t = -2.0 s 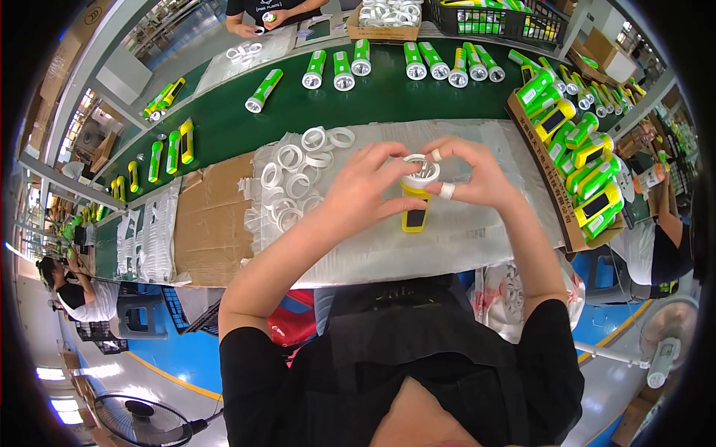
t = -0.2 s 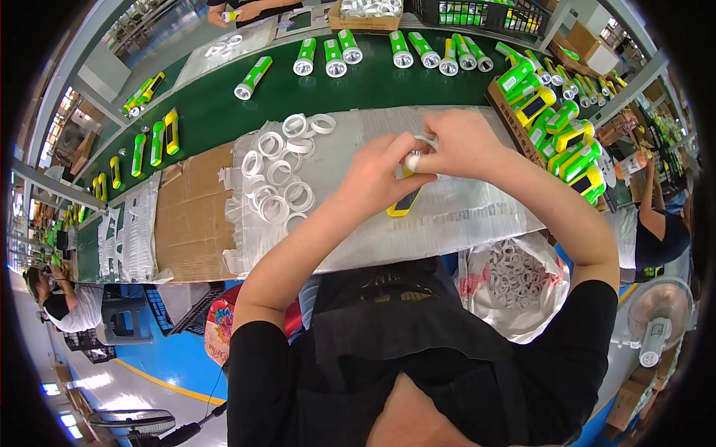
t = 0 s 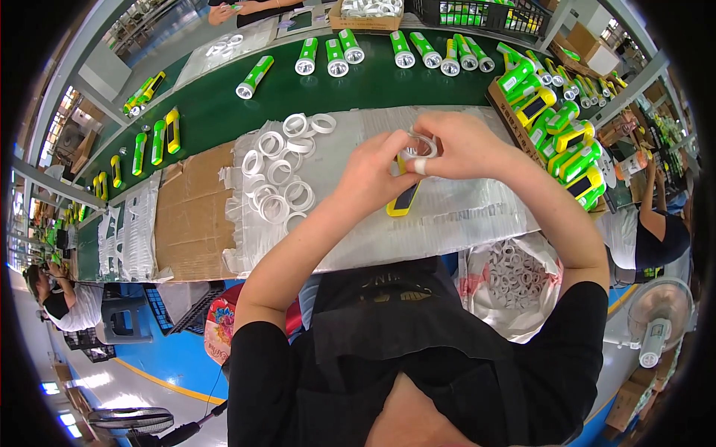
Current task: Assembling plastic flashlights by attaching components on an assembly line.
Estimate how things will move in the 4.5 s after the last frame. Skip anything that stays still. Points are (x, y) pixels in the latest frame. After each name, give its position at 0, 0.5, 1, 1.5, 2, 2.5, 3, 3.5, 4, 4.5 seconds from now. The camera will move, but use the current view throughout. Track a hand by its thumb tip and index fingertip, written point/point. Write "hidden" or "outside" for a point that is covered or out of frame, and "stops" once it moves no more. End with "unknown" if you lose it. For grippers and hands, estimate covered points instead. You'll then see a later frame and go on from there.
green and yellow flashlight: (405, 190) (389, 213) (272, 87) (290, 76) stops
green and yellow flashlight: (139, 153) (139, 153) (139, 153) (139, 153) (187, 94) (397, 180) (411, 241) (438, 235) (459, 235) (435, 237)
white plastic ring: (418, 149) (385, 173) (240, 90) (282, 91) stops
left hand: (423, 171)/(416, 145) (411, 195)/(404, 174) (263, 81)/(244, 76) (189, 112)/(170, 108) (195, 137)/(182, 136) (361, 191)/(355, 159) (401, 168)/(418, 175) (435, 192)/(440, 164) (426, 181)/(428, 154) (420, 211)/(438, 192)
right hand: (411, 165)/(424, 138) (372, 244)/(371, 221) (360, 136)/(369, 118) (369, 172)/(373, 159) (372, 156)/(365, 152) (398, 161)/(394, 145) (404, 227)/(388, 211) (442, 207)/(427, 192) (463, 206)/(446, 194) (425, 213)/(412, 196)

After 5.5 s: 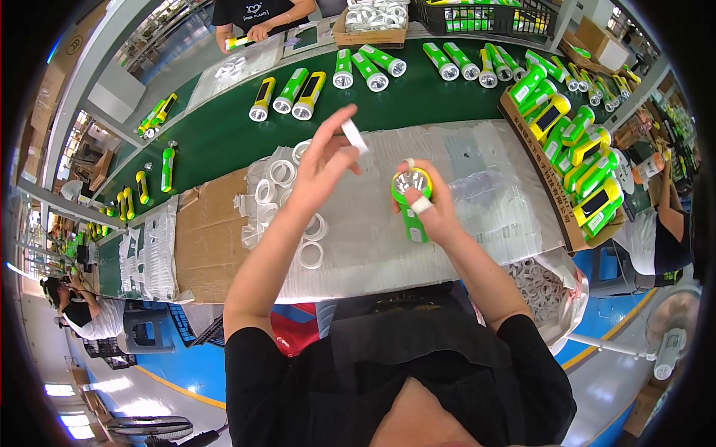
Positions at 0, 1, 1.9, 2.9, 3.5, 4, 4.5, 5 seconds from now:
green and yellow flashlight: (413, 206) (409, 217) (418, 216) (428, 220) (424, 210) (402, 272) (412, 295) (401, 251)
white plastic ring: (355, 136) (429, 157) (419, 181) (439, 174) (426, 179) (393, 238) (406, 270) (383, 239)
left hand: (356, 152)/(353, 115) (427, 182)/(422, 165) (416, 217)/(415, 187) (444, 204)/(434, 178) (432, 205)/(417, 178) (417, 265)/(419, 227) (424, 290)/(439, 261) (403, 264)/(411, 199)
right hand: (404, 190)/(400, 168) (393, 205)/(383, 179) (427, 199)/(423, 164) (436, 186)/(459, 163) (412, 222)/(419, 179) (398, 306)/(392, 291) (397, 314)/(397, 305) (389, 268)/(393, 242)

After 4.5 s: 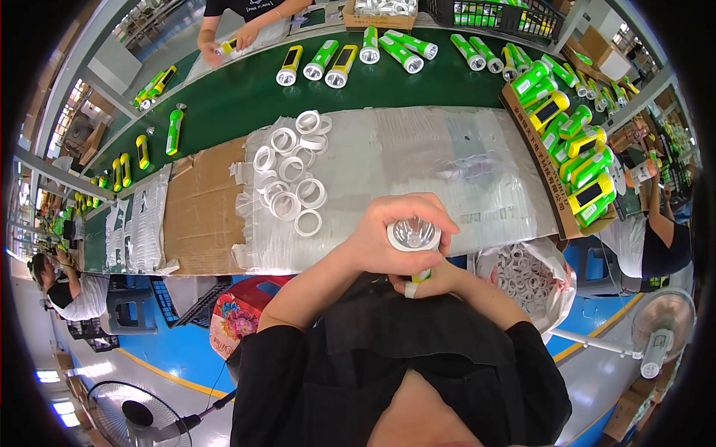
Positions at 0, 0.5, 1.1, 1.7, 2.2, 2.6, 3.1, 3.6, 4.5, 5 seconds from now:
green and yellow flashlight: (416, 263) (405, 219) (410, 215) (416, 198) (405, 197) (412, 193) (414, 183) (425, 197) (457, 226) (485, 221)
white plastic ring: (414, 232) (390, 203) (400, 196) (400, 184) (387, 182) (385, 183) (386, 187) (387, 190) (375, 194) (375, 198)
left hand: (432, 254)/(449, 223) (410, 228)/(421, 164) (423, 205)/(421, 181) (428, 182)/(416, 160) (418, 180)/(404, 164) (398, 171)/(392, 169) (397, 153)/(398, 181) (385, 157)/(403, 189) (356, 165)/(390, 185) (358, 167)/(390, 186)
right hand: (396, 286)/(397, 276) (389, 239)/(394, 213) (392, 229)/(399, 198) (402, 199)/(417, 180) (396, 208)/(409, 186) (426, 207)/(427, 188) (428, 196)/(425, 173) (425, 210)/(422, 176) (452, 229)/(473, 201) (464, 225)/(490, 198)

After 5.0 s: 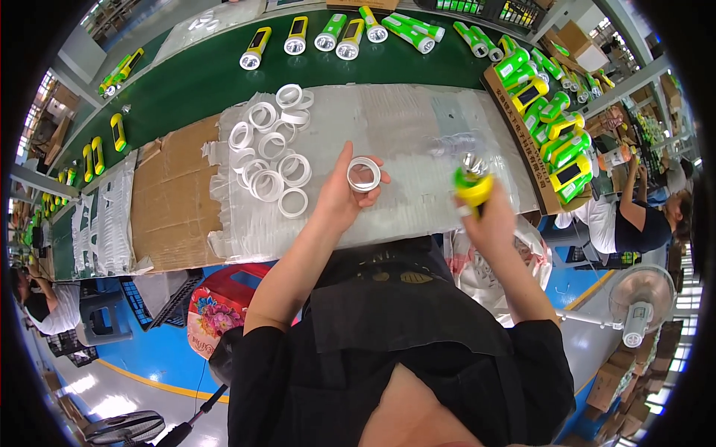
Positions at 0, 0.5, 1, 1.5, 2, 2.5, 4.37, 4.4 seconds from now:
green and yellow flashlight: (474, 197) (464, 219) (440, 209) (428, 214) (399, 208) (402, 235) (371, 205) (370, 228)
white plastic ring: (362, 174) (370, 181) (379, 192) (365, 183) (364, 192) (363, 207) (350, 169) (346, 185)
left hand: (345, 143)/(378, 162) (351, 148)/(385, 167) (364, 157)/(397, 173) (367, 166)/(378, 160) (361, 177)/(380, 171) (356, 194)/(376, 175) (374, 200)/(396, 166) (380, 218)/(406, 182)
right hand: (454, 201)/(478, 175) (450, 210)/(441, 205) (419, 191)/(413, 199) (413, 217)/(409, 208) (390, 224)/(392, 198) (384, 234)/(380, 241) (372, 257)/(365, 232) (386, 269)/(374, 249)

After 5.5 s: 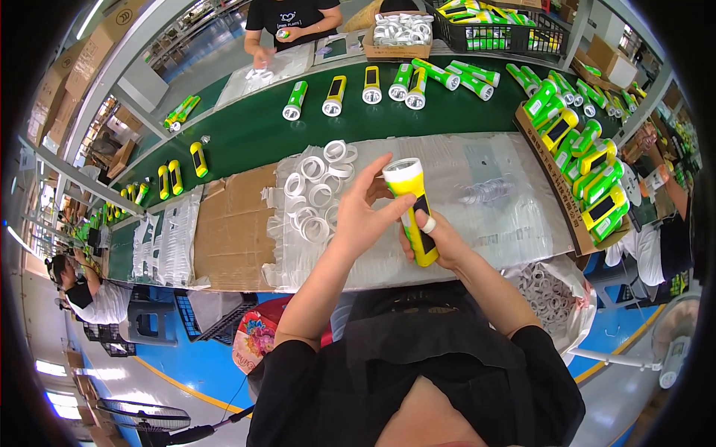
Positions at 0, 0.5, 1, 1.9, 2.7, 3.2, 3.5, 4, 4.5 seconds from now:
green and yellow flashlight: (414, 212) (396, 214) (300, 101) (336, 114) stops
green and yellow flashlight: (198, 159) (198, 159) (198, 159) (194, 158) (450, 178) (529, 250) (535, 264) (483, 269) (445, 277)
green and yellow flashlight: (176, 177) (176, 177) (176, 177) (186, 168) (398, 170) (396, 176) stops
white plastic ring: (402, 170) (367, 182) (290, 111) (328, 130) stops
left hand: (407, 197)/(387, 154) (381, 195)/(373, 161) (309, 112)/(287, 102) (207, 171)/(197, 178) (398, 217)/(388, 198) (492, 206)/(497, 175) (501, 210)/(508, 182) (494, 220)/(500, 224) (431, 253)/(450, 247)
right hand: (424, 208)/(400, 225) (407, 205)/(388, 233) (391, 204)/(393, 190) (406, 214)/(409, 206) (460, 162)/(456, 159) (541, 231)/(525, 224) (549, 250)/(524, 236) (469, 283)/(458, 252) (421, 263)/(413, 242)

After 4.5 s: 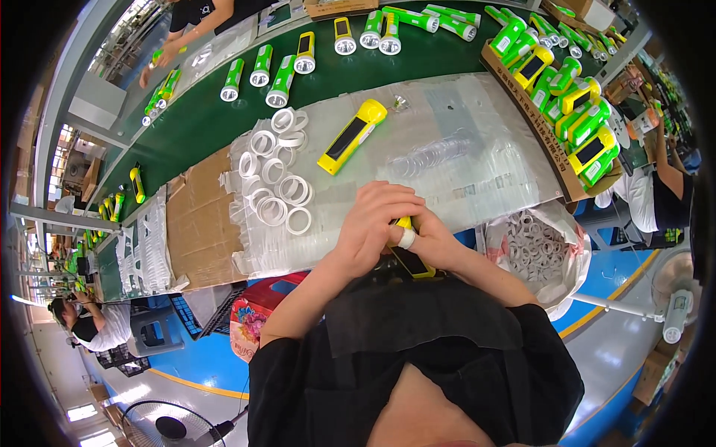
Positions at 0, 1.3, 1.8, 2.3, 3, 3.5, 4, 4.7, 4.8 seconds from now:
green and yellow flashlight: (411, 248) (384, 243) (343, 193) (349, 201) (356, 210) (368, 211) (370, 212) (353, 255) (302, 187)
white plastic ring: (298, 221) (298, 221) (300, 221) (330, 180) (373, 171) (391, 165) (392, 154) (322, 245) (273, 175)
left hand: (395, 219)/(418, 208) (373, 226)/(387, 204) (310, 227)/(296, 215) (346, 207)/(330, 184) (377, 208)/(368, 166) (404, 193)/(386, 164) (402, 179)/(382, 157) (346, 234)/(350, 208) (284, 158)/(285, 143)
right hand: (388, 229)/(378, 206) (377, 229)/(367, 212) (367, 178)/(355, 150) (351, 196)/(342, 166) (387, 191)/(377, 154) (401, 191)/(393, 157) (388, 170)/(400, 135) (376, 275)/(358, 262) (346, 207)/(343, 195)

